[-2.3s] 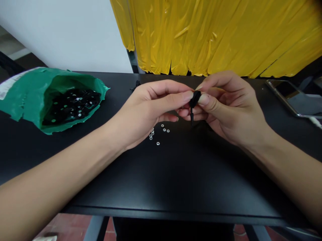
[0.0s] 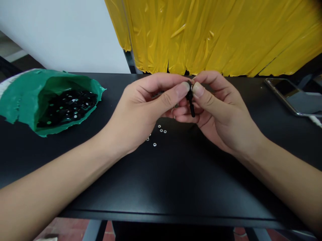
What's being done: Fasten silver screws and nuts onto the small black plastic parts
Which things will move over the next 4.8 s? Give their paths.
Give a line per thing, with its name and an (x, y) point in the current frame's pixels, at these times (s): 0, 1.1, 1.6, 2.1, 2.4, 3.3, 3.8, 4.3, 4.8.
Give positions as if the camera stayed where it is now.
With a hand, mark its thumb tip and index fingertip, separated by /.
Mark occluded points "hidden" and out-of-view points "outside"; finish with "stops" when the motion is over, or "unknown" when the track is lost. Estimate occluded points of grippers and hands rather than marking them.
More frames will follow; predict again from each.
black plastic assembly with stem: (190, 98) (190, 102) (190, 101) (189, 104) (192, 97) (189, 104) (197, 95) (188, 104) (191, 99)
left hand: (190, 82)/(196, 87) (201, 93)/(193, 98) (187, 82)/(187, 105) (203, 96)/(192, 102) (188, 80)/(189, 97) (195, 95)/(193, 106) (205, 94)/(199, 92) (183, 85)/(185, 105) (198, 92)/(188, 101)
right hand: (192, 87)/(192, 88) (188, 86)/(185, 114) (189, 80)/(182, 112) (185, 89)/(185, 118) (190, 80)/(186, 114) (186, 89)/(188, 120) (192, 78)/(191, 115) (187, 84)/(183, 118) (187, 84)/(188, 116)

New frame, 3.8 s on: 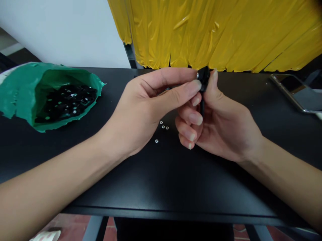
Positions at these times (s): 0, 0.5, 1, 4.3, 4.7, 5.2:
black plastic assembly with stem: (203, 86) (193, 97) (197, 91) hidden hidden hidden
left hand: (213, 84)/(206, 82) (188, 77)/(189, 98) (204, 84)/(194, 93) outside/(140, 47) (150, 77)/(154, 73) (143, 93)/(147, 94)
right hand: (199, 68)/(196, 109) (193, 74)/(187, 112) (192, 75)/(192, 110) (176, 111)/(166, 93) (171, 121)/(163, 105) (195, 102)/(192, 92)

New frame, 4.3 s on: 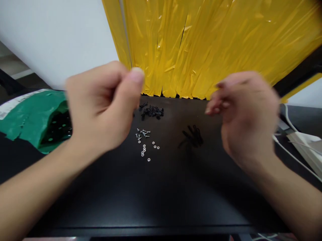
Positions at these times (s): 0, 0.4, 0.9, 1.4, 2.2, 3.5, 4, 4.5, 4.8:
small angled black plastic part: hidden hidden hidden (140, 117) (168, 131) (164, 124) (159, 121) (161, 115) (165, 121)
black plastic stem with ring end: hidden hidden hidden hidden hidden (179, 136) (182, 127) (185, 120) (178, 128)
left hand: (146, 83)/(143, 105) (147, 108)/(150, 103) (141, 118)/(144, 118) (139, 118)/(142, 117) (169, 135)/(171, 131) (167, 119)/(173, 113) (162, 117)/(164, 119) (167, 120)/(162, 109) (170, 125)/(173, 121)
right hand: (165, 139)/(158, 125) (163, 144)/(157, 130) (182, 128)/(180, 119) (181, 130)/(178, 122) (178, 132)/(174, 133) (185, 136)/(179, 138) (185, 126)/(175, 124) (182, 123)/(177, 123) (178, 130)/(176, 127)

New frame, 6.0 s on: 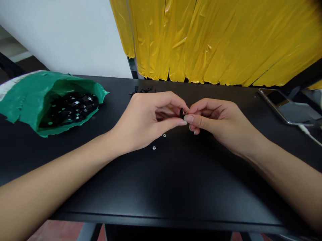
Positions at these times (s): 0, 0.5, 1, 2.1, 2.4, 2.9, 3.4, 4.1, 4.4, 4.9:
small angled black plastic part: (182, 113) (180, 113) (181, 116) (179, 114) (178, 109) (177, 105) (175, 107) (176, 110) (178, 111) (179, 112)
left hand: (188, 122)/(188, 117) (189, 119)/(186, 115) (185, 120)/(183, 119) (188, 123)/(185, 117) (187, 117)/(186, 112) (185, 114)/(186, 107) (180, 114)/(180, 108) (181, 117)/(185, 113) (182, 117)/(187, 114) (181, 118)/(189, 114)
right hand: (184, 122)/(187, 119) (183, 120)/(190, 132) (185, 120)/(190, 130) (188, 123)/(190, 129) (189, 118)/(191, 127) (190, 115)/(189, 118) (189, 113)/(187, 121) (190, 112)/(186, 124) (190, 113)/(186, 124) (191, 114)/(182, 121)

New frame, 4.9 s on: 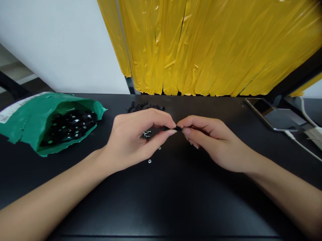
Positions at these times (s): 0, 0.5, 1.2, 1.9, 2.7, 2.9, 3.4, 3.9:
small angled black plastic part: (170, 129) (170, 131) (169, 115) (176, 123) (172, 128) (173, 129) stops
left hand: (173, 134)/(178, 131) (175, 136)/(178, 133) (180, 121)/(166, 108) (173, 128)/(177, 124) (174, 136)/(178, 124) (175, 137)/(178, 128) stops
right hand: (182, 130)/(175, 135) (180, 134)/(185, 149) (183, 124)/(187, 148) (182, 125)/(187, 146) (178, 128)/(189, 149) (177, 128)/(190, 150) (178, 127)/(188, 149) (178, 130)/(190, 151)

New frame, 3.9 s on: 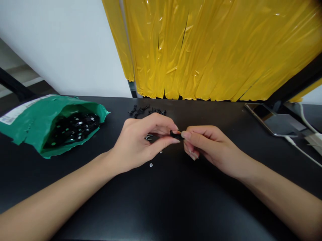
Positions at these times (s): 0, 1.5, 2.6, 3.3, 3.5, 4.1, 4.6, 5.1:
small angled black plastic part: (175, 135) (179, 138) (176, 128) (179, 137) (179, 135) (179, 131) stops
left hand: (179, 140)/(179, 133) (179, 141)/(187, 137) (174, 130)/(181, 127) (181, 141)/(185, 139) (181, 139)/(184, 138) (181, 134)/(182, 128) (183, 134)/(182, 134) (183, 136)/(182, 138)
right hand: (181, 134)/(191, 155) (182, 133)/(196, 155) (183, 125)/(198, 149) (184, 128)/(188, 153) (184, 127)/(189, 152) (183, 129)/(189, 147) (184, 131)/(186, 146) (181, 131)/(185, 151)

